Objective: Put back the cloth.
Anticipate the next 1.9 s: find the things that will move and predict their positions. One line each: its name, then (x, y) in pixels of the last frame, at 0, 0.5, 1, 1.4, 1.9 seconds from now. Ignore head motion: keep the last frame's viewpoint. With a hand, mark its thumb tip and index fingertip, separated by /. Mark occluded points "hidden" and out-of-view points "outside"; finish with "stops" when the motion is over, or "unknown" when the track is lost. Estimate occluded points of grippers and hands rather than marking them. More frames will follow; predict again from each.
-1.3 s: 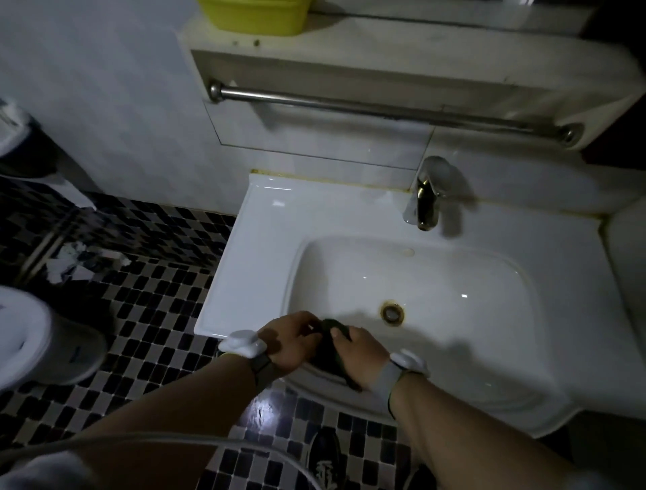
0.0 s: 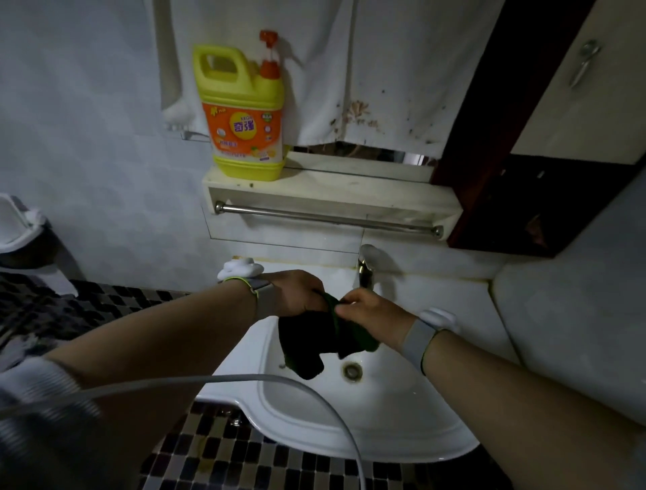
dark green cloth: (321, 335) (329, 297) (338, 264) (368, 240) (377, 190)
left hand: (327, 305)/(321, 307) (334, 254)/(324, 254) (314, 211)/(329, 213) (340, 205)/(350, 211) (364, 175)/(360, 164)
right hand: (335, 308)/(338, 305) (362, 274)/(355, 279) (344, 253)/(357, 251) (371, 209)/(387, 203) (389, 185)/(390, 184)

